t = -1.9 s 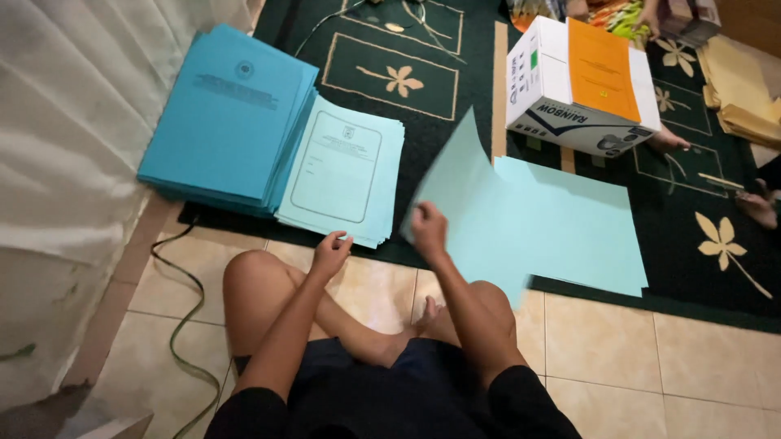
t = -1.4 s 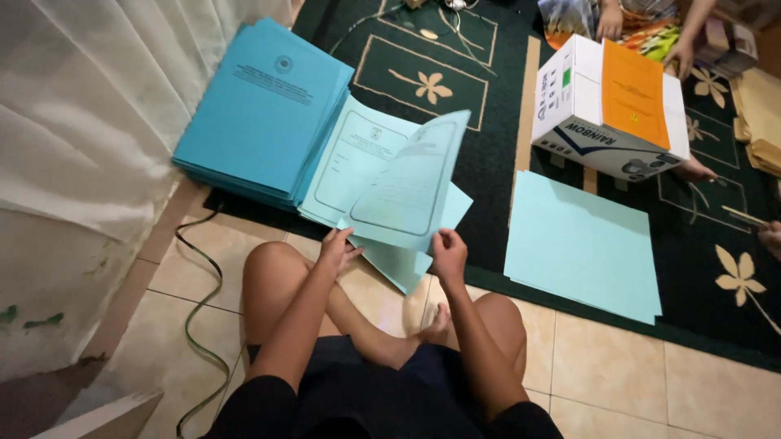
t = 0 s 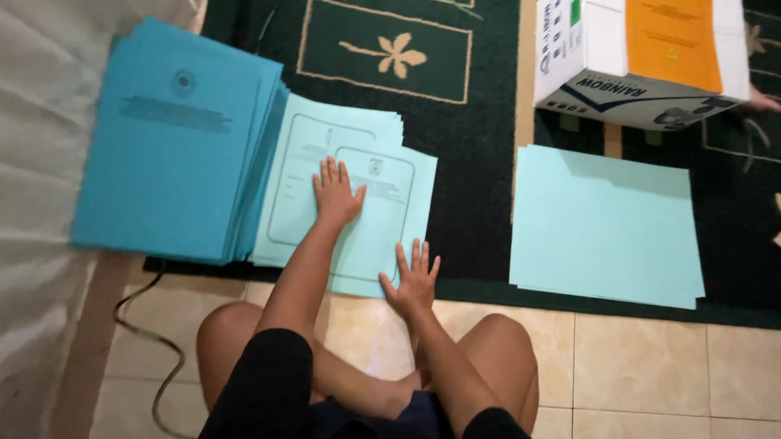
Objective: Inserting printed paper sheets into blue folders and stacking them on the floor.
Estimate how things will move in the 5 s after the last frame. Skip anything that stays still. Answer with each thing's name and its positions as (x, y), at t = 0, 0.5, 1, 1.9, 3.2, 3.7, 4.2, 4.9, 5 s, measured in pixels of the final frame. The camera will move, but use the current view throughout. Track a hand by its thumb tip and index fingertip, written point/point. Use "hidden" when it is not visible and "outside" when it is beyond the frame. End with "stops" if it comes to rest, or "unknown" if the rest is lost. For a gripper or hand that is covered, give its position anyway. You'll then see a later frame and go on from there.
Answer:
light blue printed folder: (373, 221) (370, 221) (373, 213) (376, 219) (369, 199) (336, 177) (321, 175) stops
light blue printed folder: (605, 227) (605, 227) (605, 227) (605, 227) (605, 227) (605, 227) (605, 227) (599, 239) (582, 240)
left hand: (365, 188)/(341, 165) (350, 214)/(333, 181) (332, 256)/(315, 221) (330, 258)/(313, 223) (334, 258)/(330, 249) (315, 249)/(312, 243) (309, 251)/(310, 257) (328, 253)/(328, 261) (334, 257)/(335, 264)
right hand: (380, 274)/(397, 245) (375, 276)/(394, 245) (379, 269)/(400, 243) (368, 157)/(396, 143) (412, 278)/(417, 267) (423, 274)/(433, 264) (505, 259)/(542, 262) (505, 269)/(503, 271) (484, 256)/(483, 259)

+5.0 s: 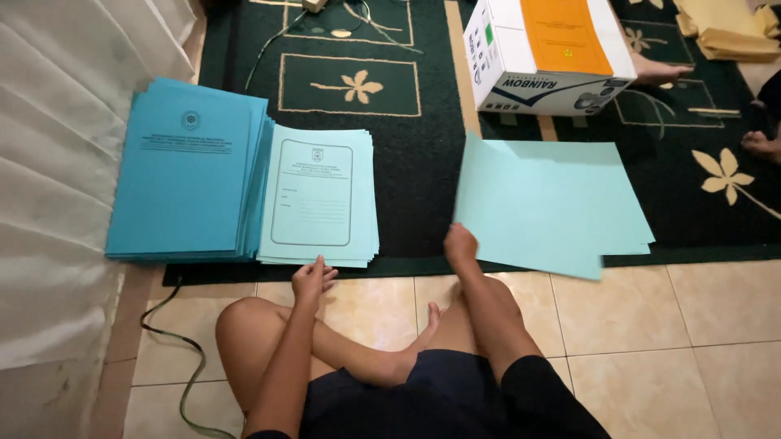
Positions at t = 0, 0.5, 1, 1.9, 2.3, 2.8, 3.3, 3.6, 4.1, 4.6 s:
light blue printed folder: (537, 205) (372, 210) (370, 215) (338, 201) (343, 208) (339, 210) (334, 204) stops
left hand: (319, 254)/(322, 264) (293, 249)/(319, 257) (321, 254)/(320, 254) (346, 267)/(315, 242) (346, 264)/(314, 249) (347, 262)/(313, 249) (343, 258)/(310, 244) (335, 261)/(309, 249) (328, 207)/(313, 201) (330, 169)/(312, 175)
right hand: (453, 232)/(453, 236) (364, 214)/(361, 228) (412, 252)/(410, 252) (296, 249)/(299, 225) (280, 187)/(287, 167) (321, 176)/(329, 163) (371, 243)/(379, 224) (373, 256)/(381, 234) stops

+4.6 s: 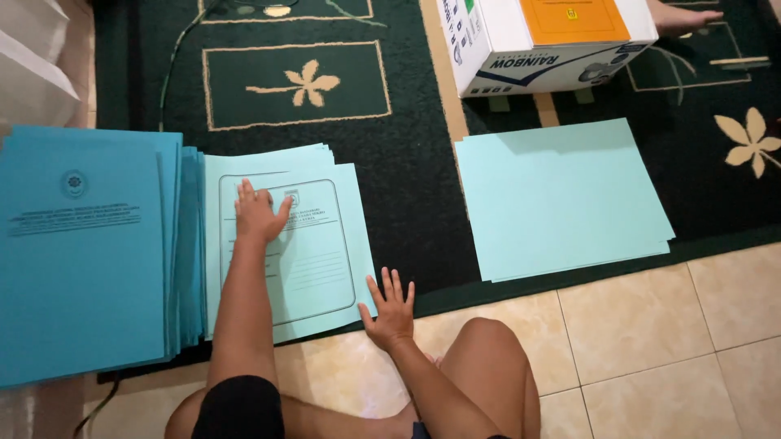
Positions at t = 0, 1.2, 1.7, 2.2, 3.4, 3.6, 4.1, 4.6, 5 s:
light blue printed folder: (303, 254) (308, 227) (268, 233) stops
light blue printed folder: (561, 200) (561, 200) (561, 200) (561, 200) (537, 216) (546, 210) (527, 221) (369, 236) (367, 249)
left hand: (292, 199)/(271, 206) (301, 297)/(295, 294) (238, 303)/(247, 300) (250, 321)/(238, 324) (322, 327)/(316, 316) (323, 329)/(318, 318) (322, 330)/(319, 319) (304, 313)/(303, 302) (321, 319)/(302, 295)
right hand: (358, 304)/(367, 276) (408, 263)/(409, 262) (399, 284)/(404, 279) (416, 276)/(419, 274) (443, 265)/(446, 255) (459, 265)/(459, 258) (436, 248)/(443, 244) (428, 286)/(433, 270) (405, 292)/(428, 271)

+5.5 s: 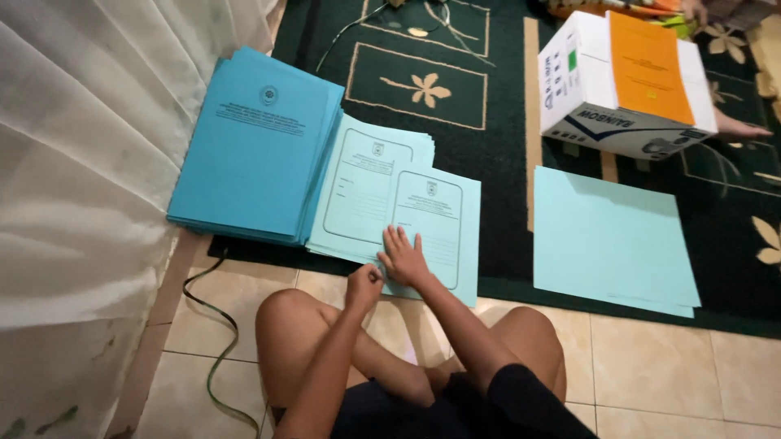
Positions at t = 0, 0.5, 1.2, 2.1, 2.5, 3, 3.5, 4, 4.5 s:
light blue printed folder: (432, 233) (429, 228) (434, 231) (429, 237) (431, 237) (420, 224) (380, 197) (373, 192) (373, 192)
light blue printed folder: (613, 239) (613, 239) (613, 239) (613, 239) (613, 239) (613, 239) (613, 239) (601, 239) (504, 219)
left hand: (380, 281)/(381, 279) (380, 280)/(381, 280) (377, 266)/(370, 254) (417, 202)/(394, 175) (404, 269)/(388, 241) (373, 255)/(362, 252) (321, 244)/(312, 238) (317, 242)/(320, 255) (406, 289)/(384, 258)
right hand: (378, 251)/(384, 230) (381, 180)/(390, 163) (445, 256)/(464, 239) (443, 267)/(468, 251) (442, 268)/(468, 253) (479, 248)/(488, 246) (519, 274)/(535, 279) (526, 274)/(530, 275) (444, 220)/(448, 220)

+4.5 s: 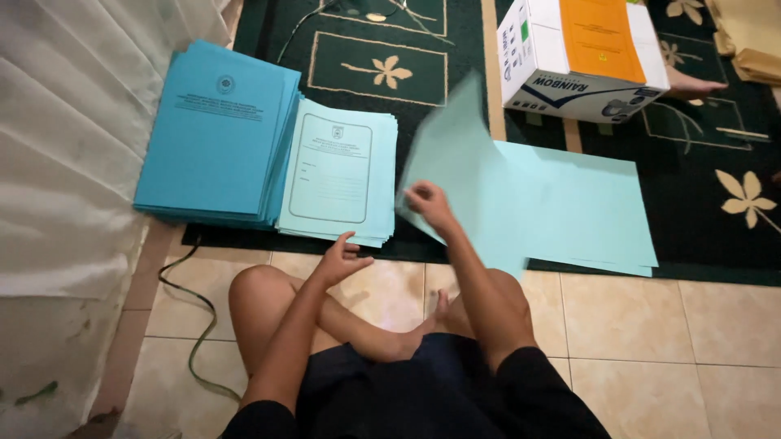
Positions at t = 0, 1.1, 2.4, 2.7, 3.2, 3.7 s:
light blue printed folder: (466, 189) (348, 178) (358, 172) (358, 173) (359, 183) (355, 179)
left hand: (373, 262)/(353, 236) (342, 241)/(322, 227) (352, 246)/(332, 219) (350, 249)/(332, 222) (342, 255)/(325, 221) (338, 244)/(317, 223)
right hand: (405, 193)/(409, 193) (366, 246)/(377, 223) (352, 239)/(371, 217) (303, 195)/(316, 179) (323, 133)/(325, 122) (387, 203)/(402, 194)

